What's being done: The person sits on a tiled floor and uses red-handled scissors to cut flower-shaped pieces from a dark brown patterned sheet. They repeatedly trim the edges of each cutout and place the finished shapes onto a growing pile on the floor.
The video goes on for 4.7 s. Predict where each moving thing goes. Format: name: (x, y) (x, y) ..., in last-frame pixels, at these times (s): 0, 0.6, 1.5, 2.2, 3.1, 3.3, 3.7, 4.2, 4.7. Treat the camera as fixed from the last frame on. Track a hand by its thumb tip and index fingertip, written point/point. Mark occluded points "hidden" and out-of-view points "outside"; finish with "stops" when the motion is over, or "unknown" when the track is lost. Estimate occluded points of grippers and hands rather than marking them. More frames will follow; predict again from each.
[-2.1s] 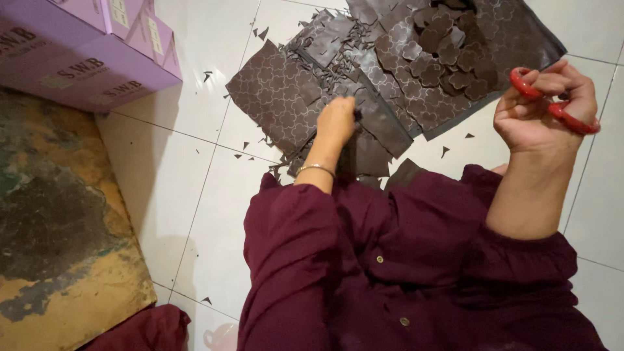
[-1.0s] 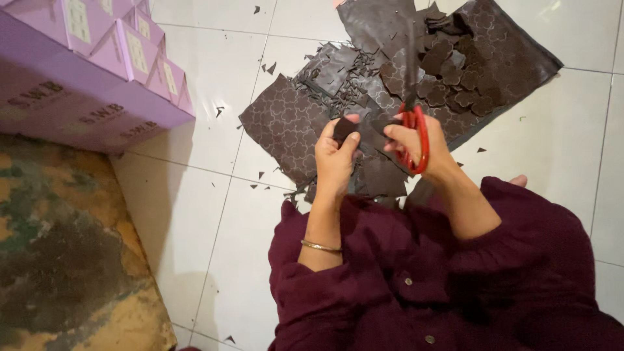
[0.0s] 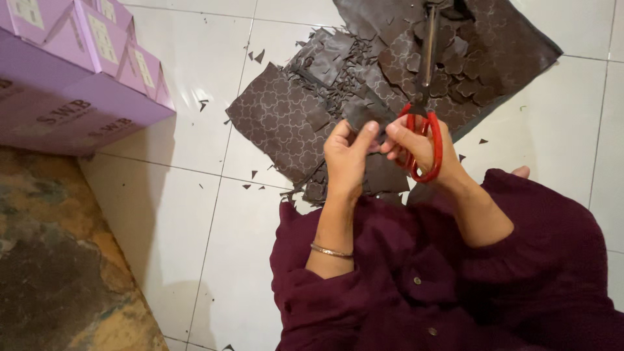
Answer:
red-handled scissors: (422, 105) (383, 141) (388, 139) (399, 132) (391, 142) (390, 142) (394, 143) (399, 149) (398, 149)
dark brown flower cutout: (367, 120) (343, 116) (352, 115) (338, 113) (354, 114) (354, 113) (356, 116) (356, 128) (358, 134)
left hand: (370, 123)/(369, 120) (355, 118)/(349, 116) (361, 119)/(356, 114) (348, 121)/(345, 114) (361, 122)/(359, 121) (361, 122)/(359, 119) (363, 126)/(362, 124) (360, 137)/(360, 136) (362, 130)/(364, 136)
right hand: (395, 127)/(391, 131) (382, 160)/(370, 155) (407, 155)/(385, 169) (421, 143)/(404, 163) (411, 161)/(386, 172) (413, 160)/(391, 176) (418, 160)/(385, 174) (424, 172)/(389, 176) (426, 177)/(387, 175)

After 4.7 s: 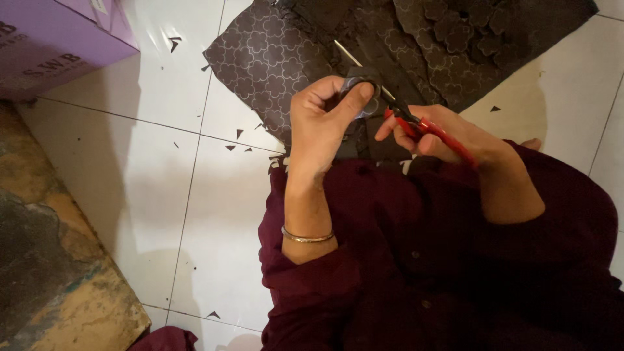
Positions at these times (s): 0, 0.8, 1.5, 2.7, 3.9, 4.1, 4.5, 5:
left hand: (367, 88)/(367, 95) (368, 87)/(368, 90) (364, 83)/(362, 89) (365, 80)/(363, 90) (363, 85)/(361, 85) (360, 83)/(359, 85) stops
right hand: (437, 147)/(386, 141) (426, 150)/(387, 138) (433, 142)/(401, 143) (432, 129)/(410, 151) (437, 135)/(399, 146) (439, 135)/(406, 148) (437, 131)/(408, 150) (435, 126)/(408, 157)

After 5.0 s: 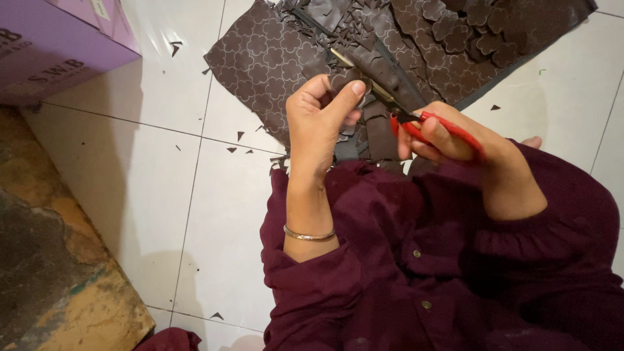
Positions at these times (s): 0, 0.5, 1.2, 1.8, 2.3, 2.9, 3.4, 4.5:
red-handled scissors: (404, 114) (424, 78) (407, 91) (400, 102) (405, 105) (412, 96) (444, 67) (451, 60)
dark brown flower cutout: (351, 86) (384, 98) (358, 80) (363, 79) (361, 82) (358, 82) (394, 87) (399, 99)
left hand: (358, 84)/(356, 88) (390, 113)/(391, 106) (363, 81)/(361, 78) (367, 84)/(367, 79) (364, 81)/(366, 80) (362, 82)/(364, 79) (391, 94)/(386, 79) (376, 90)/(386, 91)
right hand: (434, 125)/(408, 157) (395, 106)/(400, 97) (408, 119)/(387, 109) (408, 127)/(384, 127) (418, 127)/(405, 140) (424, 114)/(404, 132) (416, 95)/(414, 93) (418, 84)/(415, 92)

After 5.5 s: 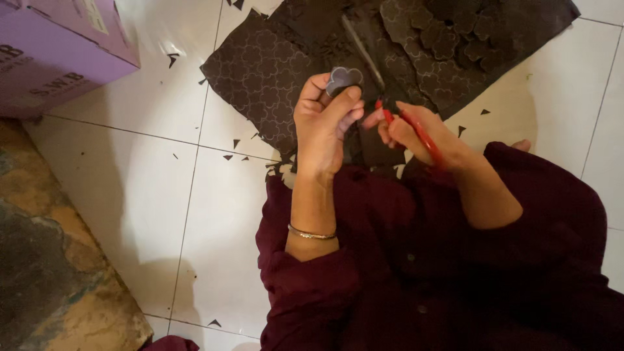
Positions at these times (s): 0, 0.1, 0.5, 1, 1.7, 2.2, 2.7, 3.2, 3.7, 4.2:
red-handled scissors: (386, 100) (384, 109) (382, 114) (383, 115) (383, 113) (397, 101) (393, 109) (408, 90) (516, 59) (464, 67)
dark brown flower cutout: (344, 82) (342, 80) (343, 81) (345, 78) (348, 77) (348, 80) (347, 81) (360, 93) (476, 44) (439, 14)
left hand: (353, 89)/(344, 78) (351, 87)/(340, 77) (352, 85)/(340, 77) (352, 85)/(344, 77) (355, 82)/(349, 78) (346, 86)/(350, 73) (348, 88)/(335, 56) (354, 102)/(342, 68) (347, 104)/(340, 84) (341, 125)/(330, 109)
right hand: (388, 122)/(371, 127) (386, 130)/(370, 134) (385, 137)/(365, 138) (388, 142)/(368, 138) (391, 131)/(378, 145) (395, 120)/(383, 129) (391, 132)/(387, 137) (396, 108)/(391, 118) (491, 37)/(493, 44) (438, 59)/(426, 65)

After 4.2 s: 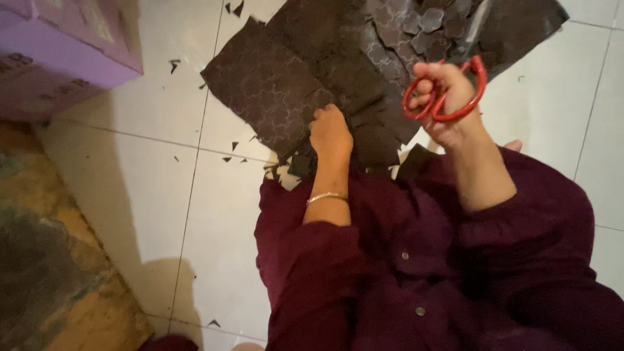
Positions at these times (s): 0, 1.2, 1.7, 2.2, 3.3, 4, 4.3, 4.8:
red-handled scissors: (458, 70) (435, 70) (430, 72) (419, 81) (380, 119) (379, 114) stops
dark brown flower cutout: (323, 107) (379, 99) (357, 101) (350, 94) (343, 86) stops
left hand: (340, 129)/(329, 113) (373, 101)/(367, 86) (363, 103)/(353, 95) (355, 96)/(351, 85) (350, 89)/(341, 76) stops
right hand: (433, 63)/(421, 69) (396, 102)/(394, 93) (400, 93)/(393, 93) (396, 97)/(386, 101) (389, 147)/(361, 135) (404, 138)/(373, 141) (404, 138)/(374, 141) (411, 134)/(383, 147)

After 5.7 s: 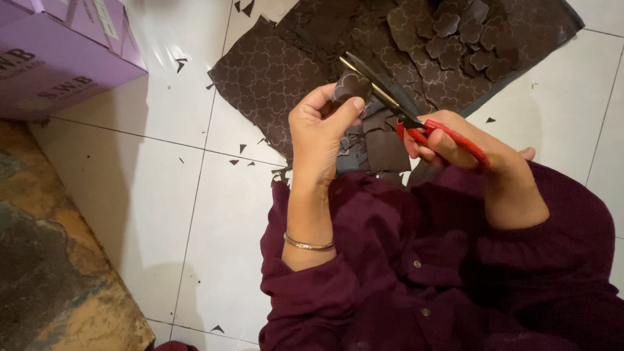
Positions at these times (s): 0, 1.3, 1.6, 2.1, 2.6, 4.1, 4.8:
red-handled scissors: (411, 121) (394, 116) (392, 118) (392, 120) (391, 120) (393, 117) (396, 120)
right hand: (440, 138)/(424, 156) (396, 155)/(372, 131) (401, 154)/(376, 140) (407, 139)/(381, 151) (411, 141)/(382, 155) (408, 148)/(375, 138) (421, 142)/(387, 155)

